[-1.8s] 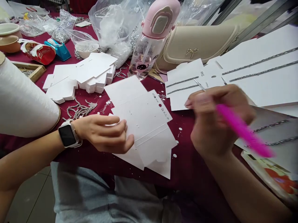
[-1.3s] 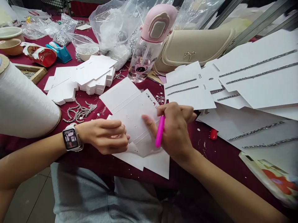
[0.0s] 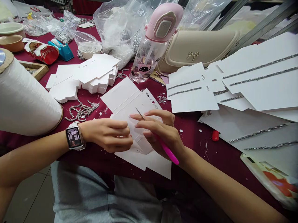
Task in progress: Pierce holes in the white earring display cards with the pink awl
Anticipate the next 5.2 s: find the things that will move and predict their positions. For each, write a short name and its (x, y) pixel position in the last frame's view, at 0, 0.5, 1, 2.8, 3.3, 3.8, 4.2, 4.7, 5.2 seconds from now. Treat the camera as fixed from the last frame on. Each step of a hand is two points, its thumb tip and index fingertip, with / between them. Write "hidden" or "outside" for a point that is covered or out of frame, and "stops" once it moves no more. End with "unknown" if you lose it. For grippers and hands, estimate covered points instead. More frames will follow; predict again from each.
pink awl: (163, 146) (159, 141) (185, 125) (241, 123) (218, 157) (218, 126) (182, 122) (192, 132) (171, 128)
white earring display card: (130, 111) (131, 114) (133, 115) (205, 151) (195, 157) (186, 156) stops
white earring display card: (151, 161) (151, 161) (151, 161) (132, 131) (135, 67) (136, 141) (133, 139) (133, 141) (131, 142)
left hand: (131, 142)/(127, 140) (131, 144)/(125, 142) (131, 143)/(125, 142) (122, 120)/(116, 111) (109, 79)/(108, 71) (130, 115)/(125, 119) (126, 119)/(123, 121) stops
right hand: (141, 131)/(135, 131) (143, 121)/(134, 118) (165, 105)/(153, 105) (205, 123)/(189, 118) (180, 157)/(169, 145) (180, 102)/(171, 135) (156, 109)/(160, 128) (159, 111)/(162, 133) (144, 114)/(151, 134)

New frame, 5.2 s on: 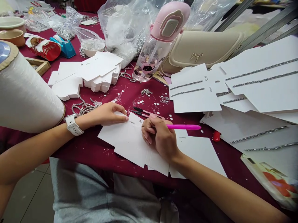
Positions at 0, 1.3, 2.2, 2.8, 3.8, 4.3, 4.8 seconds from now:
pink awl: (177, 127) (197, 132) (168, 135) (170, 133) (193, 124) (183, 123) (188, 126)
right hand: (149, 113)/(156, 133) (162, 113)/(167, 135) (138, 128)/(149, 145) (142, 128)/(156, 144) (157, 116)/(168, 135) (153, 116)/(164, 134) (156, 117)/(167, 135)

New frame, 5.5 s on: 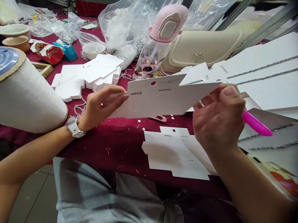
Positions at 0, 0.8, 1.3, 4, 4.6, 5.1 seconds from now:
pink awl: (251, 121) (192, 113) (180, 124) (188, 126) (176, 130) (172, 131)
white earring display card: (156, 97) (148, 130) (146, 129) (168, 136) (164, 136) (162, 138)
left hand: (124, 100)/(127, 95) (128, 140)/(125, 141) (129, 140)/(125, 141) unknown
right hand: (222, 90)/(211, 97) (185, 98)/(158, 92) (180, 101)/(156, 92) (168, 117)/(166, 116) (162, 120)/(157, 118) (160, 122)/(156, 119)

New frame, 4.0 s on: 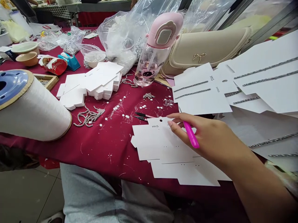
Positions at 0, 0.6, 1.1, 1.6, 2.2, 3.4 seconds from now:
pink awl: (190, 133) (179, 136) (174, 137) (173, 138) (172, 139) (170, 139)
loose white display cards: (102, 75) (102, 75) (102, 75) (102, 75) (102, 75) (93, 72)
right hand: (169, 123)/(167, 121) (163, 126)/(159, 124) (161, 128)/(158, 124) (161, 127)/(157, 124) (161, 128)/(156, 125) (161, 129)/(156, 127)

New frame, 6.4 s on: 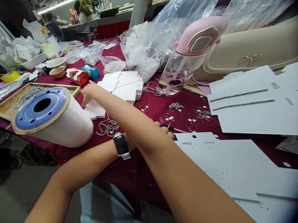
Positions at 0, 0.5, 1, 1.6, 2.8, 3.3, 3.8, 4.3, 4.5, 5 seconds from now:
stack of white display cards: (93, 108) (82, 84) (123, 16) (181, 91) (160, 125) (160, 125) (156, 124) (154, 124) (154, 122) (160, 123)
right hand: (82, 107)/(84, 95) (76, 68)/(83, 67) (106, 10)/(124, 35) (238, 26)/(193, 72) (164, 141)/(155, 143) (152, 158)/(160, 162) (153, 166)/(164, 177) (164, 170)/(167, 177) (178, 166)/(177, 173) (208, 157)/(208, 162)

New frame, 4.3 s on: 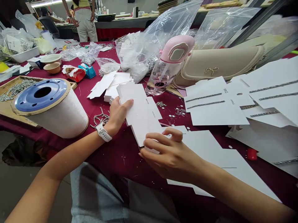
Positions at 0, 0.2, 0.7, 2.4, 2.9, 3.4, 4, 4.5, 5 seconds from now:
stack of white display cards: (141, 113) (141, 113) (145, 114) (131, 78) (121, 88) (125, 89) (126, 86) stops
white earring display card: hidden hidden hidden hidden hidden (127, 85) (167, 75) (198, 163) (166, 160)
left hand: (134, 100)/(131, 98) (133, 100)/(130, 98) (138, 100)/(136, 98) (107, 77)/(106, 72) (133, 103)/(125, 92) (131, 102)/(133, 97) (144, 107)/(142, 89) (166, 122)/(165, 125) (154, 142)/(143, 143)
right hand: (147, 150)/(149, 156) (157, 147)/(156, 152) (179, 140)/(179, 144) (145, 72)/(142, 74) (128, 83)/(132, 89) (135, 87)/(138, 90) (184, 66)/(176, 69) (187, 132)/(185, 141) (157, 134)/(154, 136)

